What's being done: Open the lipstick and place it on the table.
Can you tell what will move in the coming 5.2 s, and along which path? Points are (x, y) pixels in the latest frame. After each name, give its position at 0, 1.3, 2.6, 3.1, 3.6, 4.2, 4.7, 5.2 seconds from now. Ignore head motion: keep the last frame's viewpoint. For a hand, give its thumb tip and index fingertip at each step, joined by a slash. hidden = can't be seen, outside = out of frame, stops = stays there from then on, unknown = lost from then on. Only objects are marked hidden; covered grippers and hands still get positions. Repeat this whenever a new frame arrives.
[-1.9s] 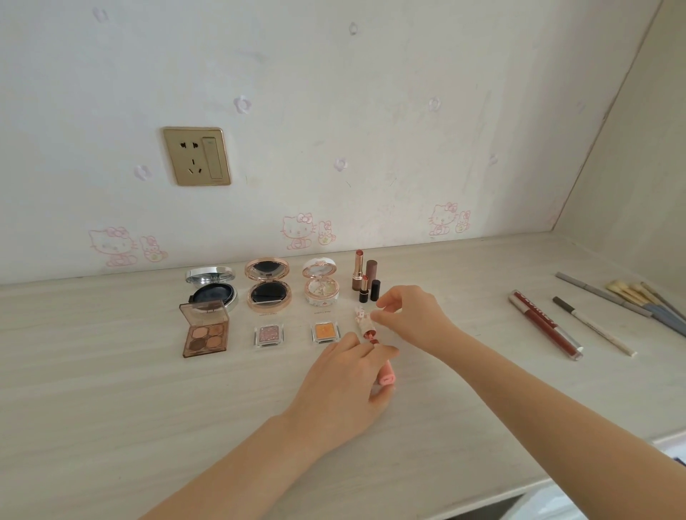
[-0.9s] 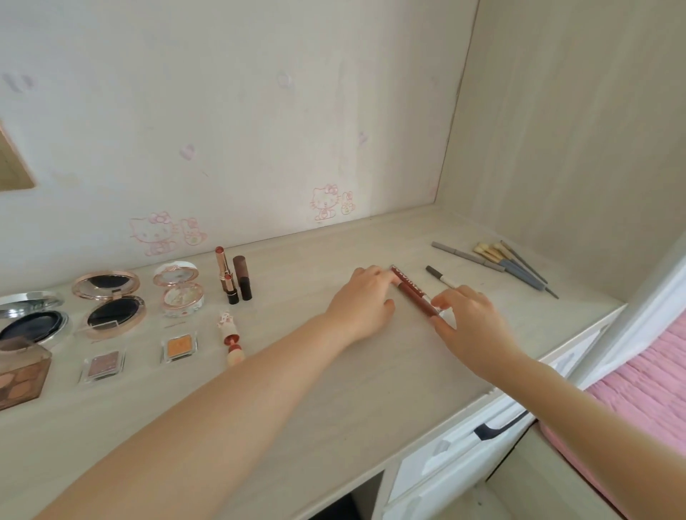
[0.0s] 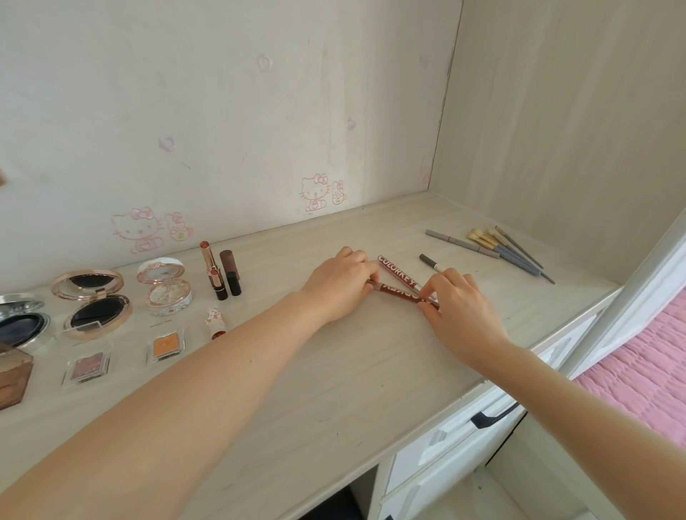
brown lip gloss with rose-gold cap: (399, 293) (77, 354) outside outside outside outside outside outside
left hand: (372, 280)/(377, 280) (156, 311)/(160, 297) (89, 424)/(114, 399) (101, 433)/(108, 435) (100, 445)/(117, 432) (100, 442)/(105, 436) (96, 444)/(102, 434) (95, 441)/(96, 429)
right hand: (419, 299)/(423, 291) (226, 372)/(218, 365) (136, 407)/(107, 414) (118, 429)/(109, 421) (112, 435)/(121, 429) (150, 430)/(137, 417) (124, 442)/(136, 401) (112, 435)/(140, 402)

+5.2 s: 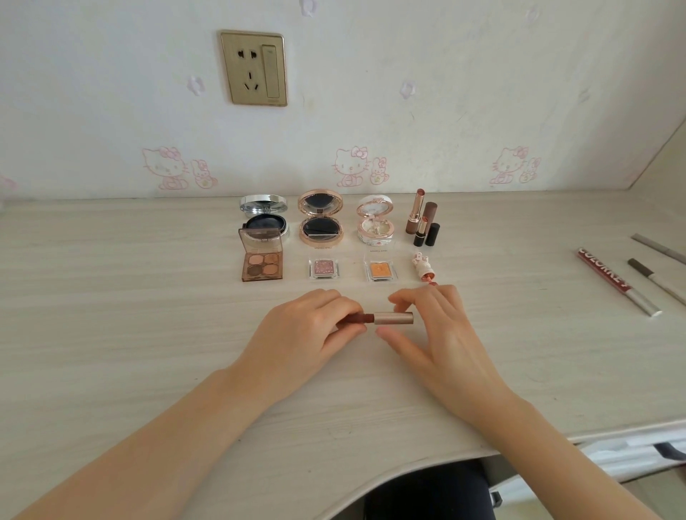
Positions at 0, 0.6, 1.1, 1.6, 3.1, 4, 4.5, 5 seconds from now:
brown lip gloss with rose-gold cap: (362, 318) (374, 295) (443, 296) (498, 302) (456, 297) (438, 273) stops
left hand: (362, 325)/(359, 316) (338, 307)/(364, 277) (440, 329)/(446, 318) (525, 358)/(527, 320) (490, 343)/(483, 319) (574, 290)/(585, 277) (594, 262)/(583, 235) (572, 267)/(580, 246)
right hand: (383, 324)/(391, 307) (434, 290)/(429, 278) (494, 262)/(484, 241) (519, 242)/(498, 225) (451, 245)/(443, 244) (660, 304)/(646, 292) (639, 297)/(648, 293) (651, 301)/(646, 300)

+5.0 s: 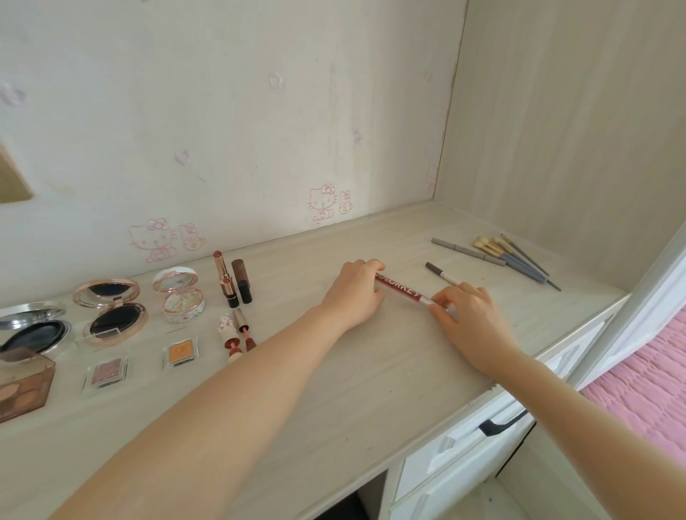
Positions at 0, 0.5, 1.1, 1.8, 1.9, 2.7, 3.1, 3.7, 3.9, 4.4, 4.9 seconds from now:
red Colorkey lip gloss with silver cap: (409, 292) (359, 306) (207, 347) (129, 400) (128, 400) (134, 411) (129, 410) (130, 411) (130, 413) (131, 412) (133, 402)
left hand: (376, 287)/(381, 265) (341, 307)/(349, 299) (207, 361)/(204, 346) (119, 414)/(126, 404) (121, 417)/(123, 398) (122, 426)/(120, 412) (116, 430)/(114, 414) (115, 428)/(114, 414) (120, 429)/(112, 416) (121, 428)/(111, 417) (110, 428)/(115, 410)
right hand: (431, 302)/(433, 300) (391, 310)/(382, 304) (247, 344)/(232, 338) (171, 390)/(140, 383) (156, 397)/(134, 370) (172, 394)/(159, 384) (169, 394)/(163, 372) (162, 395)/(169, 380) (152, 395)/(170, 369) (166, 395)/(162, 380) (175, 385)/(179, 357)

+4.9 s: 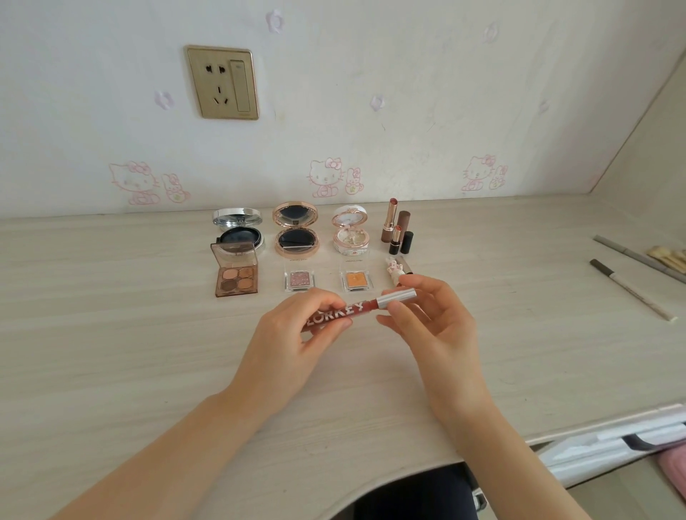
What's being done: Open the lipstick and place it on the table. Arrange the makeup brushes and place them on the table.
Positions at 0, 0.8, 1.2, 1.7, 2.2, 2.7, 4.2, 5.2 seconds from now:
red Colorkey lip gloss with silver cap: (359, 308) (418, 311) (490, 318) (477, 306) (446, 293) (436, 289) (447, 300) (447, 300)
white eyeliner pen: (632, 291) (632, 291) (632, 291) (632, 291) (632, 291) (632, 291) (633, 287) (607, 282)
dark gray eyeliner cap: (601, 267) (601, 267) (601, 267) (601, 267) (601, 267) (601, 267) (601, 267) (567, 262)
left hand: (349, 322)/(347, 310) (392, 344)/(412, 330) (501, 402)/(495, 348) (500, 372)/(490, 338) (482, 348)/(472, 337) (478, 342)/(469, 329) (587, 273)/(592, 260) (568, 258)/(569, 260)
right hand: (391, 304)/(398, 281) (458, 278)/(458, 254) (492, 258)/(487, 241) (461, 257)/(453, 243) (426, 259)/(421, 251) (414, 259)/(411, 251) (648, 300)/(638, 286) (631, 294)/(624, 287)

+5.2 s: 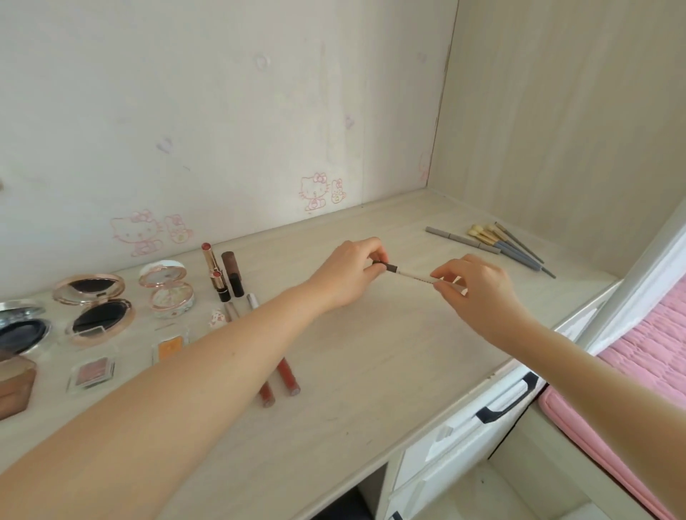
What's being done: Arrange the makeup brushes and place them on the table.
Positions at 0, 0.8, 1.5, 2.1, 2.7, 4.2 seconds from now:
white eyeliner pen: (418, 278) (225, 330) (128, 345) (151, 369) (155, 399) (146, 400)
dark gray eyeliner cap: (386, 266) (188, 297) (105, 303) (178, 344) (177, 392) (175, 391)
left hand: (383, 263)/(385, 265) (179, 303)/(184, 280) (118, 358)/(127, 339) (140, 381)/(153, 358) (156, 408)/(149, 398) (143, 424)/(124, 418)
right hand: (439, 282)/(433, 278) (276, 353)/(248, 348) (157, 398)/(152, 382) (163, 360)/(159, 329) (190, 390)/(177, 382) (186, 385)/(178, 376)

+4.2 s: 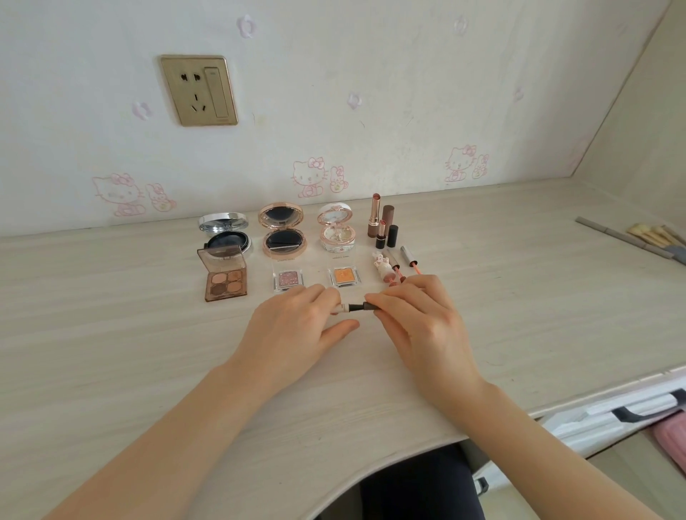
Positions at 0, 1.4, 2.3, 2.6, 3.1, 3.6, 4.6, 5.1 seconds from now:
white eyeliner pen: (339, 309) (468, 284) (457, 287) (450, 285) (452, 277) (454, 270) stops
dark gray eyeliner cap: (371, 306) (500, 270) (478, 278) (464, 277) hidden hidden hidden hidden
slim gray eyebrow pencil: (624, 237) (624, 237) (624, 237) (624, 237) (624, 237) (624, 237) (617, 252) (592, 264)
left hand: (358, 322)/(332, 315) (488, 280)/(478, 270) (477, 302)/(461, 277) (466, 295)/(451, 273) (486, 271)/(488, 261) (572, 250)/(579, 243) (590, 236)/(592, 242) (555, 254)/(563, 255)
right hand: (383, 303)/(378, 294) (489, 273)/(484, 264) (477, 284)/(459, 268) (460, 283)/(442, 270) (522, 278)/(510, 260) (644, 257)/(634, 243) (649, 252)/(642, 254) (619, 272)/(619, 269)

